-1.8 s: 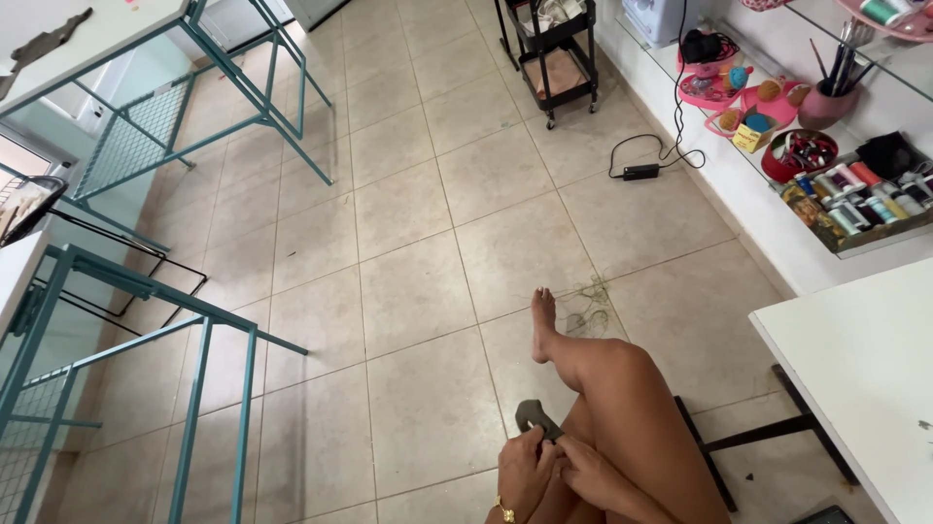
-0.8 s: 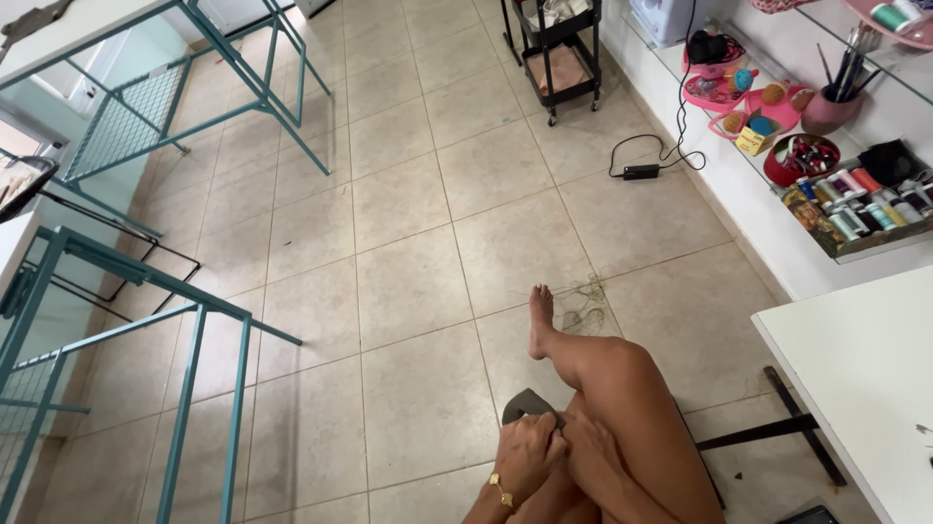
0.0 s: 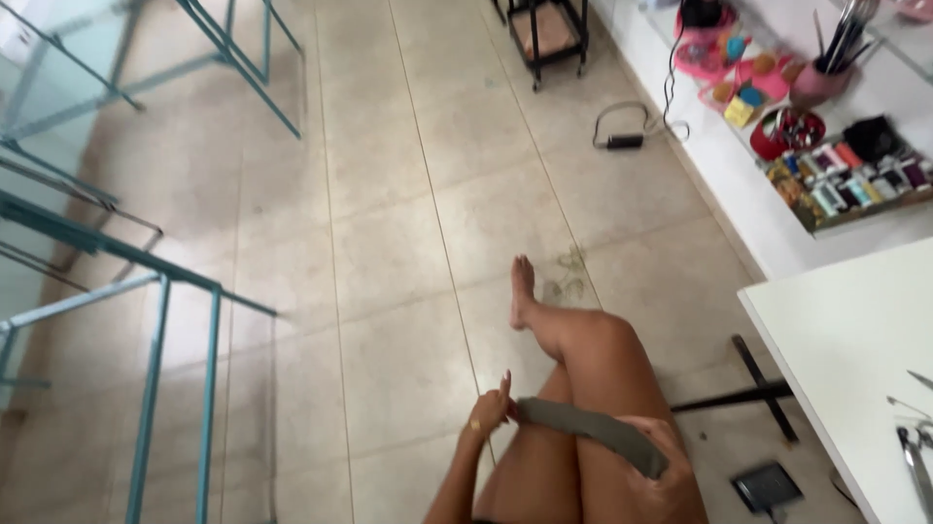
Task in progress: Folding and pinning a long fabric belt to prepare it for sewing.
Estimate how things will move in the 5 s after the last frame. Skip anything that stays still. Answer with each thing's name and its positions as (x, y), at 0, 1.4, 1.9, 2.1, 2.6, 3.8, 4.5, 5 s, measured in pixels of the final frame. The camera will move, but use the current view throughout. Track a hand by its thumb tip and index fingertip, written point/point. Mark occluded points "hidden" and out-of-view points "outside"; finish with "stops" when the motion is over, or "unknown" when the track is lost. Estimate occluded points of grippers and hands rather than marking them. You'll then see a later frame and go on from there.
olive green fabric belt: (571, 419) (529, 404) (565, 392) (560, 386) (521, 392) (512, 412) (512, 415) (550, 401)
left hand: (513, 376)/(517, 379) (448, 334)/(448, 336) (610, 449)/(595, 449) (598, 440)/(591, 448) (594, 454)/(584, 458) (428, 315)/(427, 323) (472, 347)/(461, 347) (562, 429)/(557, 445)
right hand: (594, 430)/(597, 416) (657, 503)/(674, 511) (614, 456)/(613, 447) (604, 459)/(603, 442) (595, 446)/(593, 446) (592, 521)/outside (620, 506)/(618, 506) (558, 448)/(561, 438)

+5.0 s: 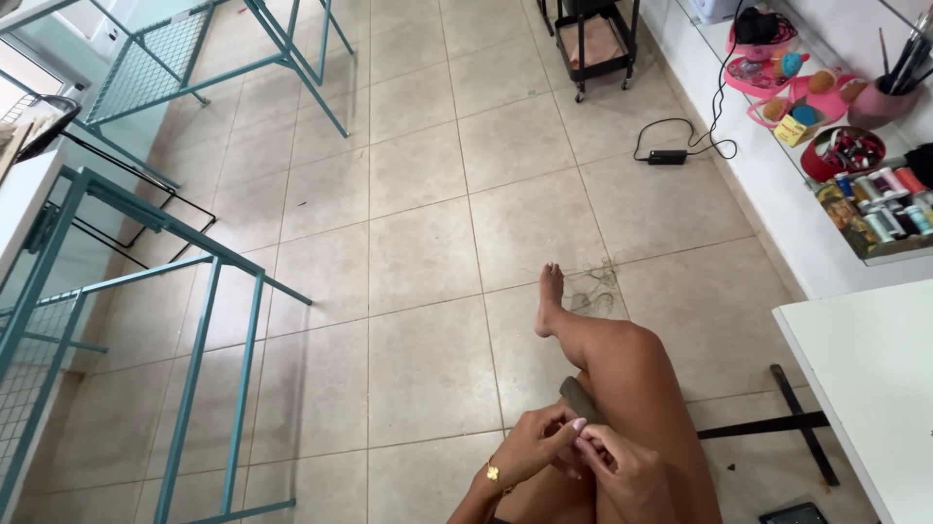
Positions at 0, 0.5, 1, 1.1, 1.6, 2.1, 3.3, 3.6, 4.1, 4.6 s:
olive green fabric belt: (576, 396) (550, 398) (541, 407) (528, 409) (529, 411) (561, 431) (551, 426) (610, 459) (560, 413) (610, 438)
left hand: (587, 422)/(580, 438) (579, 416)/(572, 432) (613, 445)/(615, 455) (591, 428)/(594, 433) (572, 439)/(562, 452) (531, 412)/(530, 436) (445, 323)/(464, 327) (600, 417)/(585, 428) (606, 455)/(597, 463) (584, 422)/(589, 429)
right hand: (581, 444)/(584, 434) (595, 446)/(587, 423) (601, 459)/(594, 458) (583, 459)/(579, 450) (579, 455)/(575, 457) (573, 452)/(589, 453) outside (631, 489)/(637, 478) (611, 487)/(609, 482) (612, 463)/(637, 464)

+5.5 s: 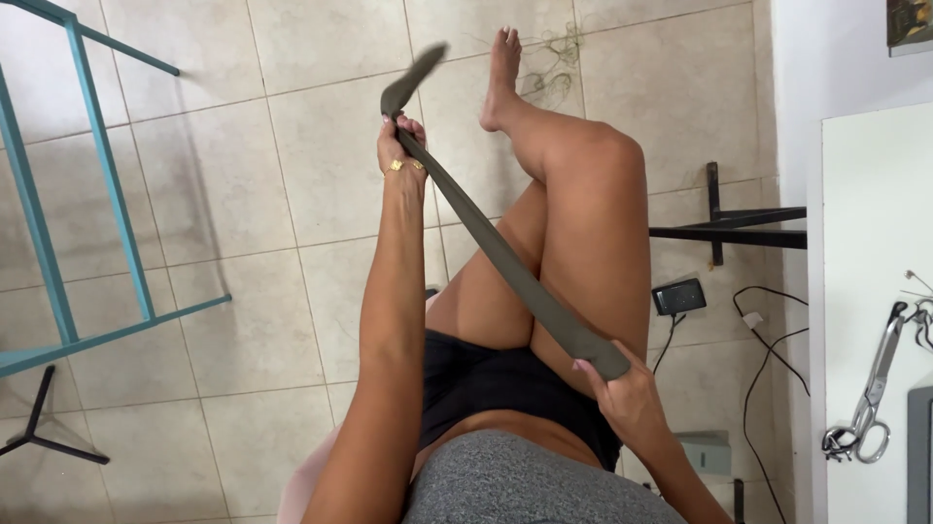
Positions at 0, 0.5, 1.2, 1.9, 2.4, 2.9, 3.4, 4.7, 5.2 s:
olive green fabric belt: (481, 233) (479, 245) (544, 239) (508, 228) (495, 211) (509, 302) (485, 220) (545, 259) (530, 247)
left hand: (383, 112)/(398, 111) (356, 118)/(368, 119) (578, 313)/(549, 317) (543, 301)/(530, 307) (558, 291)/(545, 294) (464, 186)/(510, 213) (383, 112)/(400, 116) (570, 294)/(568, 279) (568, 296)/(561, 291)
right hand: (579, 364)/(582, 361) (615, 397)/(625, 391) (566, 346)/(571, 316) (572, 301)/(557, 299) (551, 275)/(547, 273) (545, 364)/(574, 336) (578, 337)/(601, 319) (597, 309)/(590, 310) (593, 289)/(578, 302)

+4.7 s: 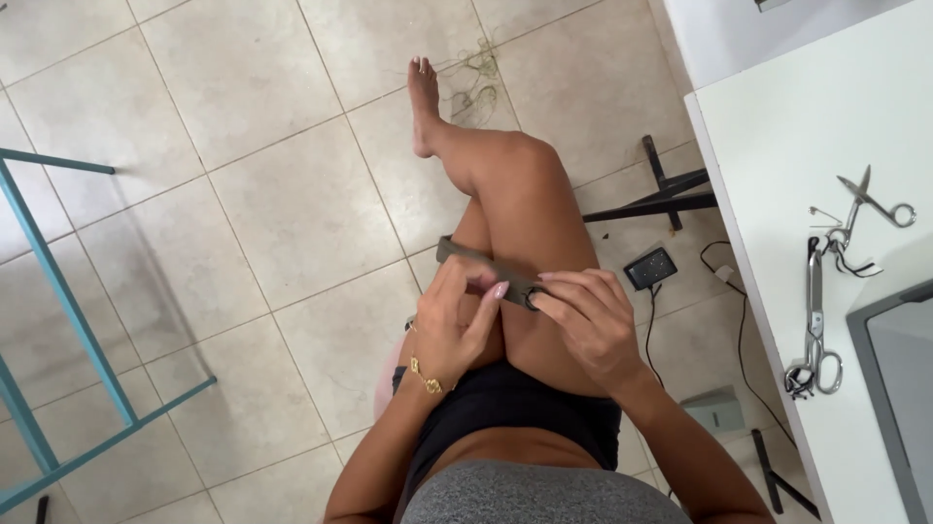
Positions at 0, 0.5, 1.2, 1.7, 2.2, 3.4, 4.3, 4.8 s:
olive green fabric belt: (478, 262) (462, 254) (436, 255) (435, 255) (430, 270) (473, 280) (511, 256) (480, 236)
left hand: (510, 289)/(505, 275) (511, 291)/(504, 288) (492, 286)/(485, 295) (481, 268)/(467, 276) (494, 292)/(486, 300) (373, 208)/(380, 227) (512, 269)/(503, 248) (520, 287)/(513, 287)
right hand: (538, 297)/(532, 299) (528, 279)/(520, 295) (515, 290)/(510, 289) (486, 277)/(493, 284) (494, 285)/(509, 296) (574, 360)/(584, 342) (561, 290)/(568, 288) (531, 295)/(527, 285)

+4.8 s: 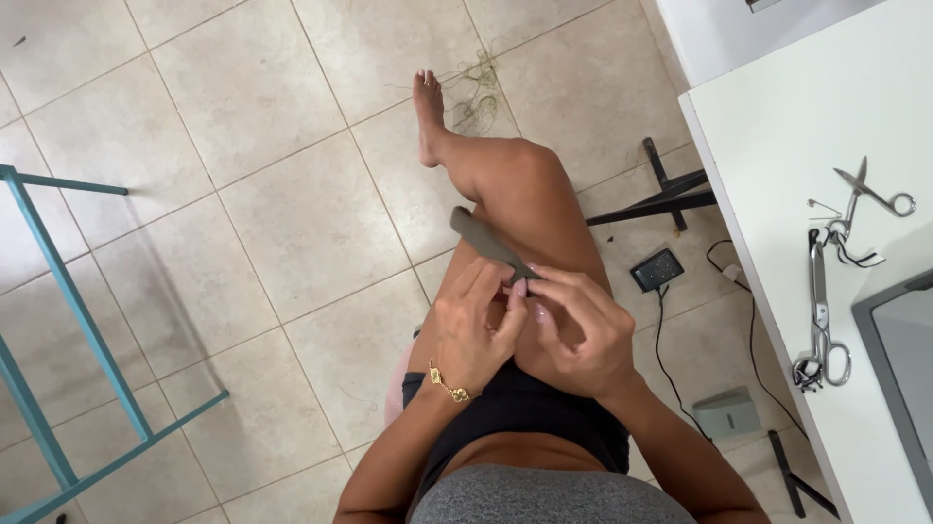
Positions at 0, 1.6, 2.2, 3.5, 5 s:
olive green fabric belt: (483, 237) (515, 371) (557, 395) (509, 278) (483, 248)
left hand: (523, 287)/(517, 287) outside (537, 365)/(540, 347) (538, 336)/(526, 296) (507, 279)/(502, 289)
right hand: (534, 293)/(530, 284) (616, 507)/(582, 482) (569, 341)/(569, 365) (521, 273)/(506, 260) (534, 269)/(538, 278)

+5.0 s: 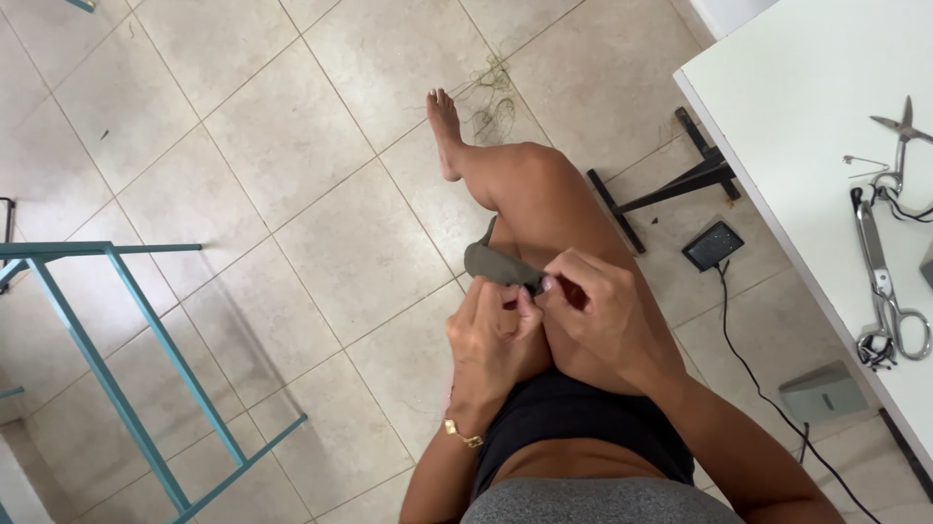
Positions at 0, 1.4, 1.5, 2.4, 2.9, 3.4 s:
olive green fabric belt: (491, 263) (457, 244) (485, 232) (555, 265) (507, 302) (506, 311)
left hand: (519, 291)/(515, 302) (511, 269)/(516, 282) (510, 273)/(512, 285) (521, 278)/(523, 225) (405, 251)/(411, 260) (374, 246)/(386, 254)
right hand: (545, 277)/(551, 285) (533, 279)/(540, 284) (529, 280)/(532, 280) (593, 279)/(606, 267) (613, 362)/(641, 350) (658, 404)/(681, 409)

